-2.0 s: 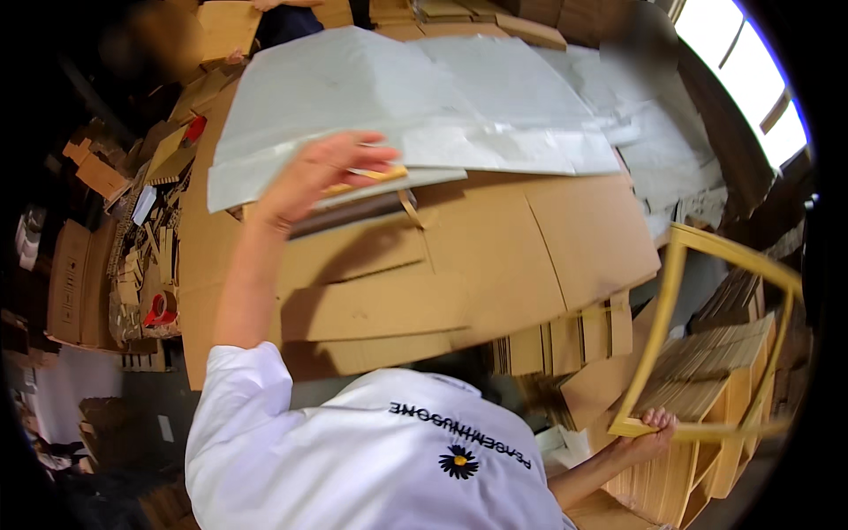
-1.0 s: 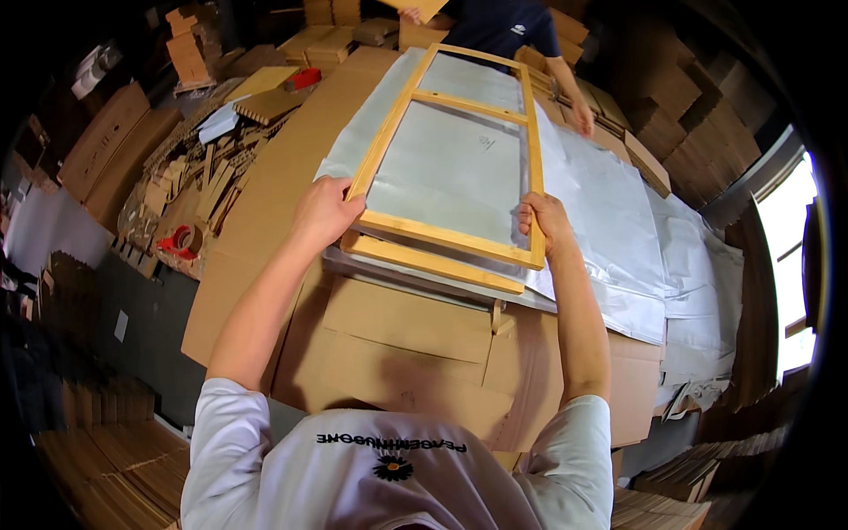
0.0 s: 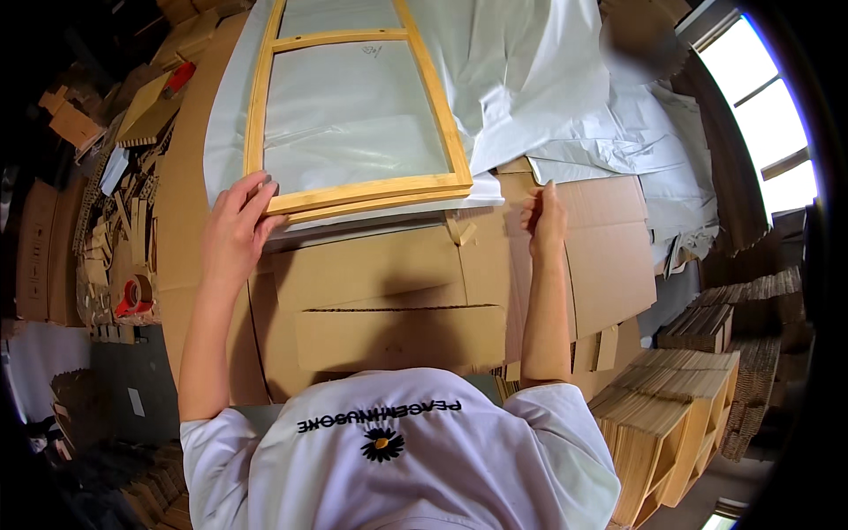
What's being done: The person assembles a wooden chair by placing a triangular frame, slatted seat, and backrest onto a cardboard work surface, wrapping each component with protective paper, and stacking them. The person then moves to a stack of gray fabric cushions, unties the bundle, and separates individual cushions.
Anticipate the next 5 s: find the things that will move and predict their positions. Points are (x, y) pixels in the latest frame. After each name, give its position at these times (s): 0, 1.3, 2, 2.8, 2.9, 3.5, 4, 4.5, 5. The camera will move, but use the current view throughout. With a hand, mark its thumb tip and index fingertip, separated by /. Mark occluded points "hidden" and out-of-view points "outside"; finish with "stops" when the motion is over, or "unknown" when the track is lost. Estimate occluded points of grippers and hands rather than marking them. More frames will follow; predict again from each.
wooden frame with crossbar: (351, 93) (355, 194) stops
gray wrapping paper sheet: (530, 79) (336, 99) (223, 131) stops
corrugated cardboard strip: hidden hidden hidden hidden hidden (131, 208) (184, 154) (349, 178) (365, 176)
left hand: (274, 224)/(272, 191) (179, 200)/(182, 209) (190, 219)/(193, 227) (215, 241)/(236, 251) (204, 261)/(217, 273) (147, 233)/(144, 230) (179, 157)/(183, 139) (297, 187)/(291, 183) (297, 193)/(304, 187)
right hand: (547, 181)/(529, 193) (464, 183)/(469, 176) (468, 141)/(470, 141) (329, 137)/(325, 113) (343, 142)/(337, 118) (354, 142)/(351, 118) (291, 166)/(287, 128) (422, 181)/(417, 165) (425, 176)/(424, 164)

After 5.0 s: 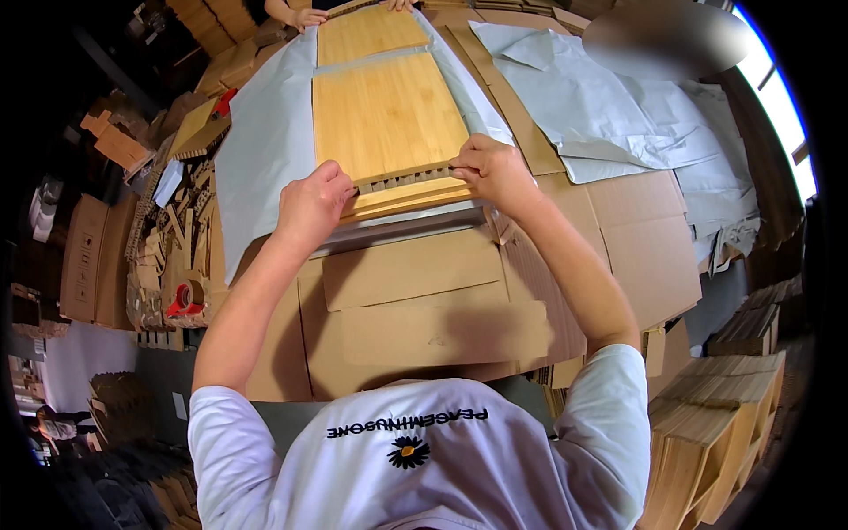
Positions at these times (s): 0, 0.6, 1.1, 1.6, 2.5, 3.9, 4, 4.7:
gray wrapping paper sheet: (272, 139) (272, 139) (272, 139) (272, 139) (272, 139) (264, 147) (262, 145) (412, 63)
square wooden panel: (387, 117) (387, 117) (387, 117) (387, 117) (382, 125) (370, 121) (370, 121) hidden
left hand: (343, 193)/(349, 187) (353, 215)/(348, 190) (355, 220)/(346, 193) (351, 217)/(346, 188) (324, 265)/(309, 250) (194, 225)/(202, 210) (184, 214)/(192, 199) (356, 165)/(355, 119)
right hand: (459, 174)/(458, 163) (454, 200)/(455, 169) (409, 213)/(401, 183) (470, 198)/(507, 159) (340, 107)/(348, 74) (362, 128)/(374, 118) (367, 134)/(379, 121) (509, 93)/(504, 87)

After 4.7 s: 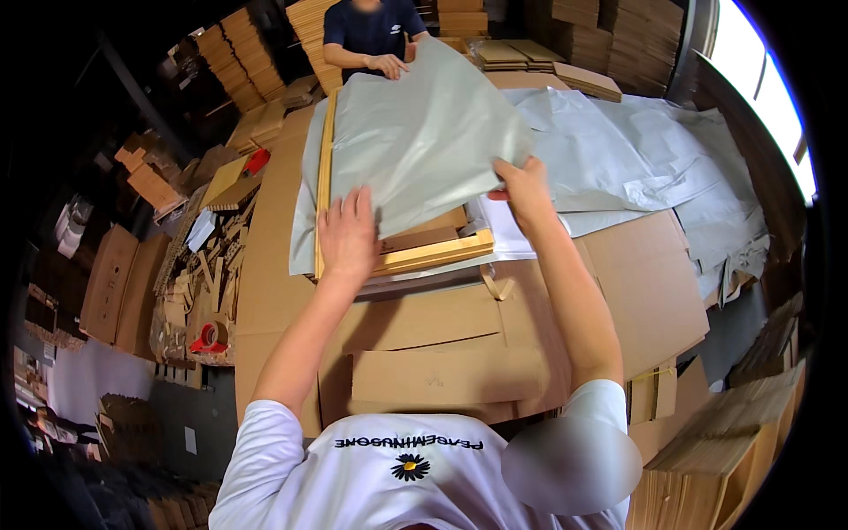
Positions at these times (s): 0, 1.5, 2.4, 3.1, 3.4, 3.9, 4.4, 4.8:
loose gray fabric strip: hidden hidden (96, 499) (96, 499) (84, 477) hidden hidden hidden
left hand: (370, 230)/(368, 191) (204, 472)/(203, 467) (104, 493)/(114, 508) (91, 471)/(89, 494) (84, 483)/(90, 484) unknown
right hand: (496, 161)/(495, 156) (167, 465)/(178, 470) (90, 468)/(90, 468) (91, 477)/(92, 479) (70, 458)/(69, 461) (87, 480)/(85, 479) unknown

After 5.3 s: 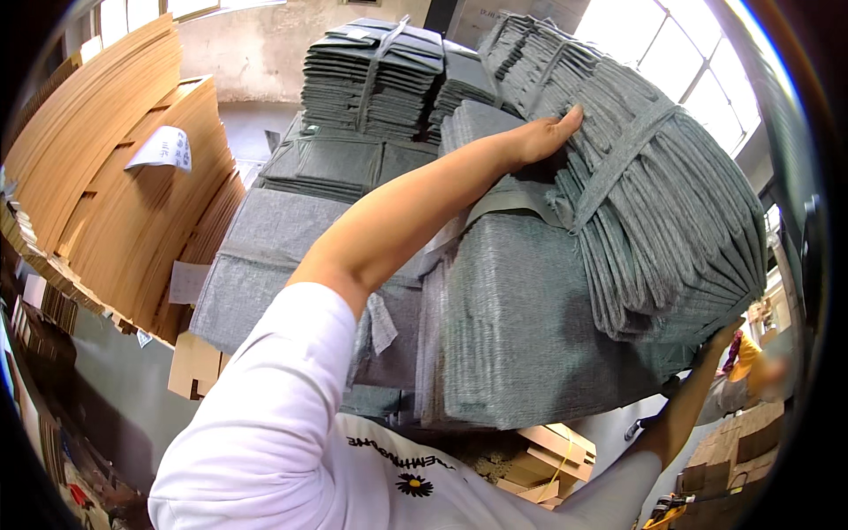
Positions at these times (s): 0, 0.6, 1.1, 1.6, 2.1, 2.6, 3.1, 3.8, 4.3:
bundle of gray fabric cushions: (656, 212) (591, 238) (344, 217) (353, 274) (363, 260) (312, 254) stops
gray fabric tie strip: hidden hidden (222, 75) (267, 204) (186, 195) (202, 230) (228, 206) (240, 206) (239, 238)
gray fabric loop strap: (616, 166) (490, 152) (195, 189) (243, 212) (182, 138) stops
left hand: (579, 109)/(573, 140) (414, 38)/(483, 70) (179, 115)/(207, 120) (201, 154)/(223, 147) (208, 137)/(225, 123) (170, 280)/(203, 212) (180, 236)/(196, 231) (194, 230)/(197, 209) (189, 235)/(191, 221)
right hand: (744, 317)/(729, 305) (727, 487)/(739, 456) outside (224, 471)/(298, 489) (157, 404)/(158, 425) (89, 172)/(123, 277) (137, 251)/(225, 202) (136, 205)/(151, 266) (163, 214)/(217, 311)

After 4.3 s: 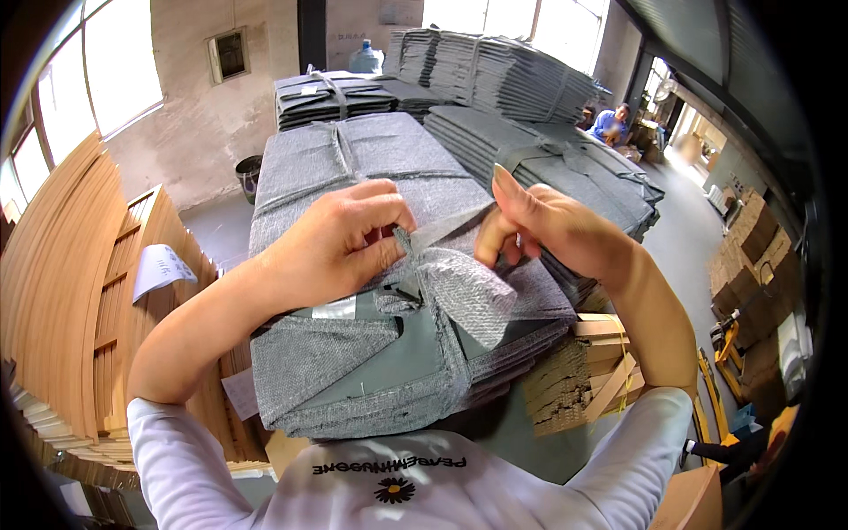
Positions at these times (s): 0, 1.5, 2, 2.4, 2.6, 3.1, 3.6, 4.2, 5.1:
bundle of gray fabric cushions: (398, 285) (398, 285) (398, 285) (398, 285) (398, 285) (398, 285) (398, 285) (393, 252) (418, 260)
gray fabric tie strip: (437, 232) (345, 137) (340, 156) (361, 156) (365, 160) (264, 214) (245, 288) hidden hidden
gray fabric loop strap: (305, 192) (305, 192) (305, 192) (305, 192) (305, 192) (305, 192) (280, 194) (271, 208) (337, 181)
left hand: (397, 250)/(399, 235) (333, 188)/(307, 181) (321, 177)/(321, 171) (341, 162)/(353, 148) (346, 163)/(357, 152) (166, 196)/(167, 195) (209, 270)/(212, 275) (280, 285)/(268, 260) (263, 253)/(268, 288)
right hand: (487, 185)/(494, 258) (461, 176)/(446, 148) (367, 173)/(366, 163) (378, 178)/(379, 157) (374, 177)/(374, 156) (352, 191)/(373, 182) (341, 184)/(367, 174) (379, 163)/(397, 157) (480, 174)/(486, 176)

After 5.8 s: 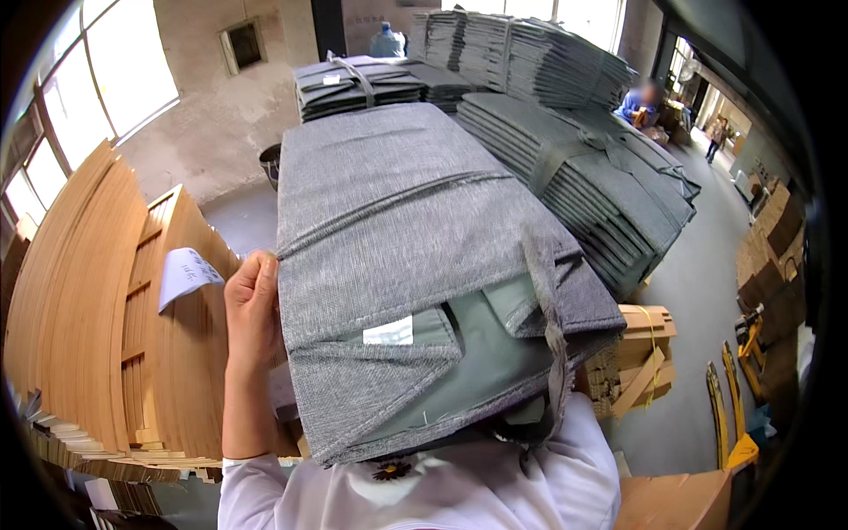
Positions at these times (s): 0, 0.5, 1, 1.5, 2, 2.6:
bundle of gray fabric cushions: (417, 272) (423, 239) (396, 248) stops
gray fabric loop strap: (384, 201) (404, 250) (401, 464) (449, 433) hidden hidden
left hand: (268, 256)/(275, 283) (211, 306)/(222, 332) (347, 450)/(334, 445) (382, 462)/(391, 451) (483, 515)/(472, 481) (572, 166)/(572, 134)
right hand: (548, 318)/(541, 328) (580, 215)/(582, 237) (500, 428)/(517, 407) (502, 423)/(507, 413) (684, 221)/(678, 221) (591, 166)/(570, 142)

